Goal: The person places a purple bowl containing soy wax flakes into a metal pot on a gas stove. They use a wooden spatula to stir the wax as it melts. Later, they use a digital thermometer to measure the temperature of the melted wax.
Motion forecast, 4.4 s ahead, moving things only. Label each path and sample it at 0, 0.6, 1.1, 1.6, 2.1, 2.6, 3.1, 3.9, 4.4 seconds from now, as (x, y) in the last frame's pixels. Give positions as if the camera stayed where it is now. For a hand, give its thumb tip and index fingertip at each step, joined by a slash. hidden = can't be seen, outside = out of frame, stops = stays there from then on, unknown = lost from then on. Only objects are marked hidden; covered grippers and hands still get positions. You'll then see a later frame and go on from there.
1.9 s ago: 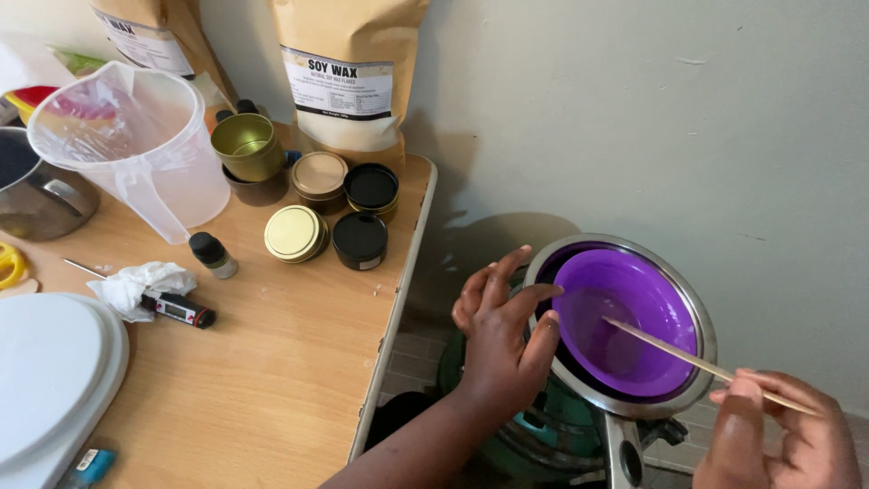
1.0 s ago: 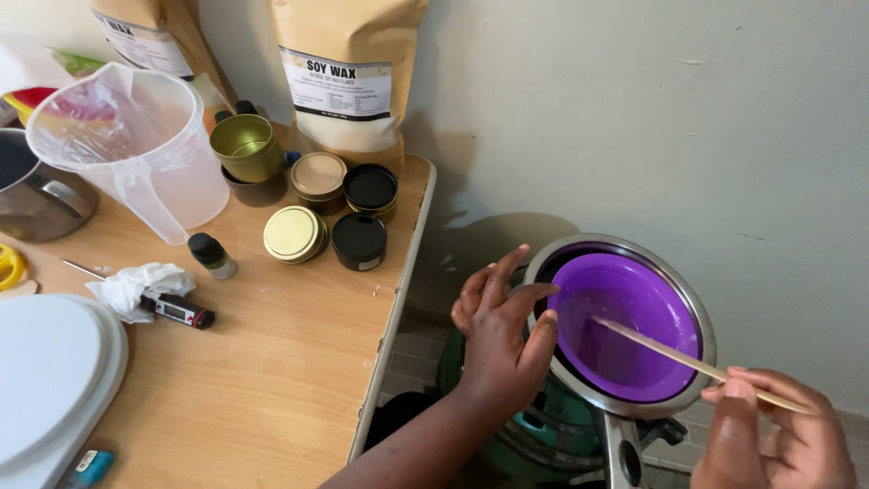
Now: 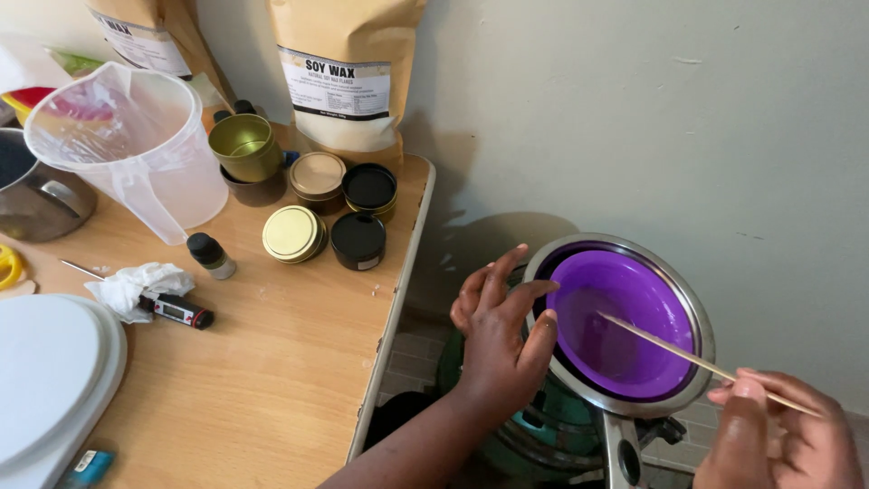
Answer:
wooden spatula: (709, 365) (699, 357) (684, 361) (721, 383) (744, 389) (799, 455) outside (336, 383) (332, 365)
left hand: (550, 314)/(559, 291) (548, 316)/(558, 294) (548, 316)/(558, 294) (547, 316)/(556, 295) (552, 316)/(563, 293) (524, 305)/(533, 272) outside outside outside
right hand: (739, 385)/(738, 377) (735, 364)/(731, 364) (716, 367)/(714, 366) (748, 402)/(741, 397) (814, 481)/(776, 418) outside/(843, 481) outside (379, 430)/(386, 395) (359, 431)/(388, 384)

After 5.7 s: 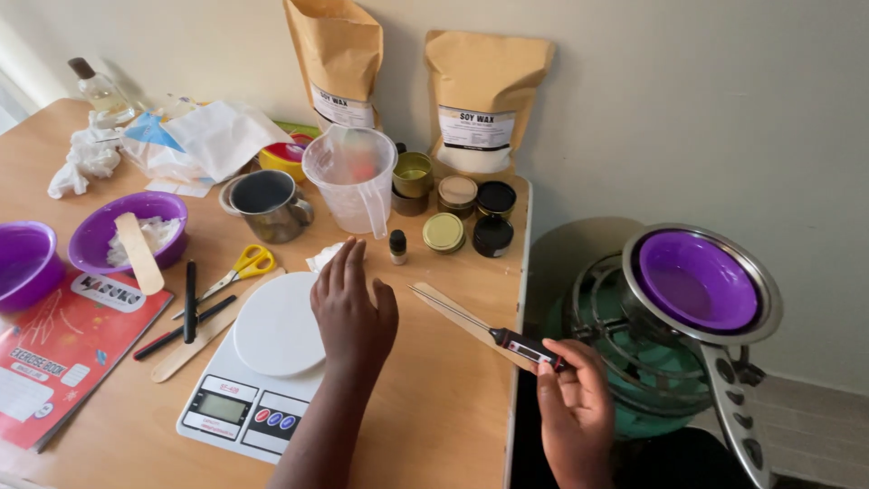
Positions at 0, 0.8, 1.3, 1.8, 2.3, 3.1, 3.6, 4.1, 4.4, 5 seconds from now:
wooden spatula: (472, 325) (472, 325) (472, 325) (472, 325) (468, 322) (397, 328) stops
digital probe thermometer: (519, 346) (841, 405) (847, 323) (817, 300) (867, 302) (846, 293) (813, 281) (801, 284) (795, 287) (792, 283)
left hand: (376, 287)/(362, 245) (562, 256)/(547, 236) (613, 254)/(605, 238) (624, 248)/(620, 234) (582, 318)/(546, 272) (624, 274)/(576, 247) (608, 245)/(595, 232) (641, 261)/(620, 230) (640, 262)/(621, 230) (639, 269)/(623, 234)
right hand: (547, 366)/(547, 343) outside outside (859, 311)/outside outside outside (855, 289)/outside (844, 285)/(864, 273) (836, 288)/(857, 275) (829, 285)/(858, 269)

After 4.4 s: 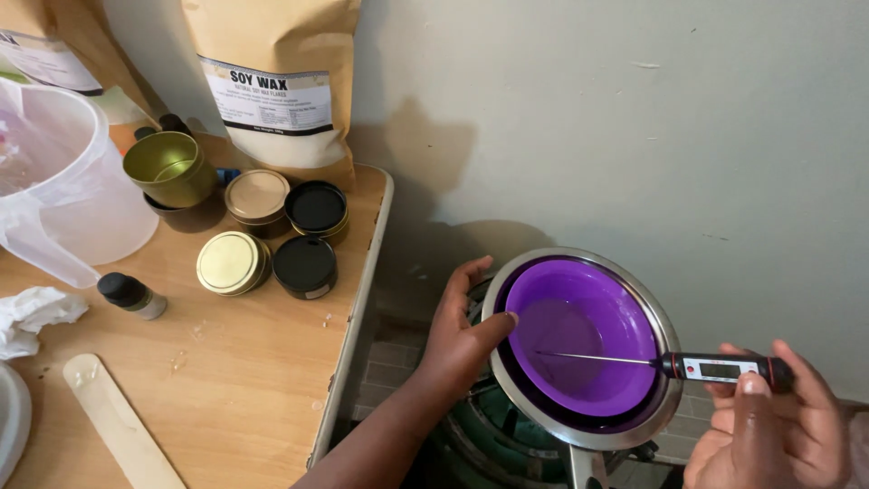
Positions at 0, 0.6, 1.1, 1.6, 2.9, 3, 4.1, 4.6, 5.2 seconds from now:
right hand: (753, 372)/(779, 351) (743, 363)/(782, 340) (748, 362)/(775, 338) (755, 359)/(778, 338) (751, 359)/(774, 338) (752, 355)/(775, 337) stops

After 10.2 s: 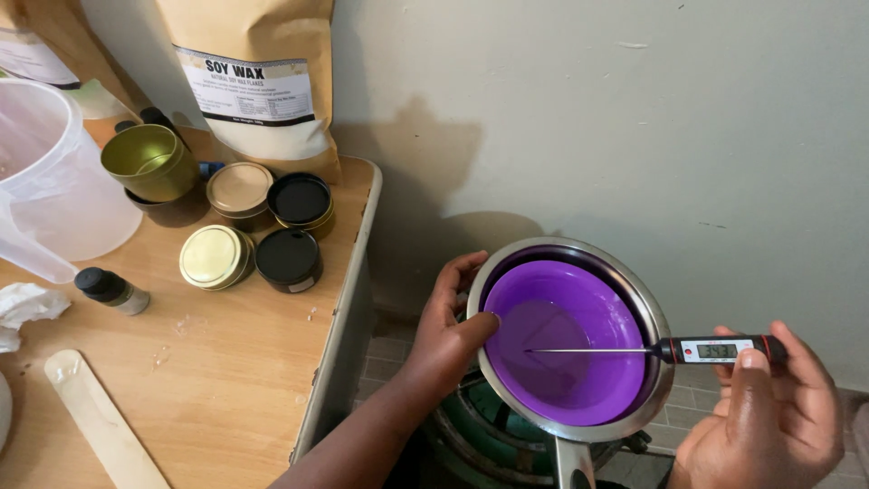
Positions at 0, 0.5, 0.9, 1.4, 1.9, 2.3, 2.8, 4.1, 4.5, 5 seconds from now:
purple bowl of melted wax: (563, 342) (567, 341) (568, 340) (571, 339) (573, 337) (574, 336) (576, 335) (576, 331) stops
left hand: (489, 322)/(487, 257) (496, 314)/(486, 257) (489, 305)/(486, 259) (486, 302)/(484, 257) (485, 301)/(485, 258) (484, 301)/(484, 258) (486, 300)/(485, 258) (486, 302)/(486, 259) (498, 314)/(488, 260) (496, 320)/(487, 260)

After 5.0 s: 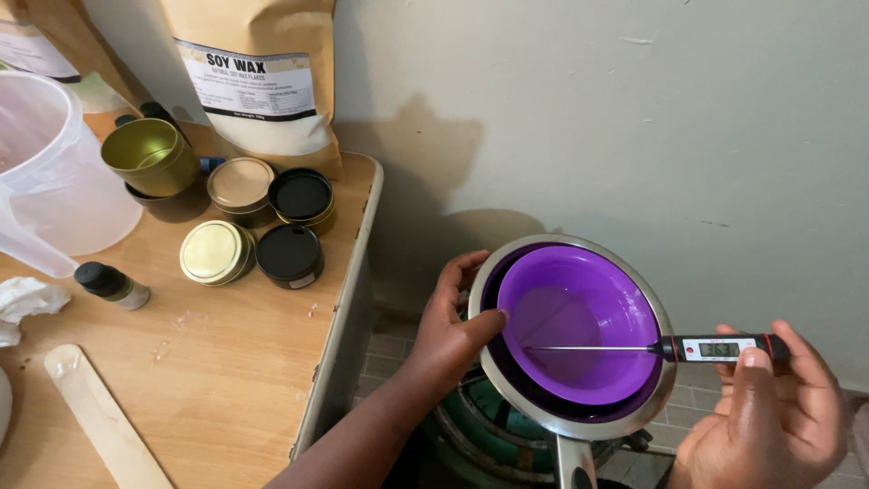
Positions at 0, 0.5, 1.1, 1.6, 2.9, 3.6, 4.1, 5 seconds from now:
purple bowl of melted wax: (577, 325) (576, 322) (575, 320) (573, 319) (567, 315) (564, 316) (561, 314) (557, 313)
left hand: (497, 317)/(488, 257) (497, 316)/(489, 258) (503, 310)/(490, 256) (502, 313)/(490, 255) (503, 307)/(489, 255) (491, 294)/(486, 255) stops

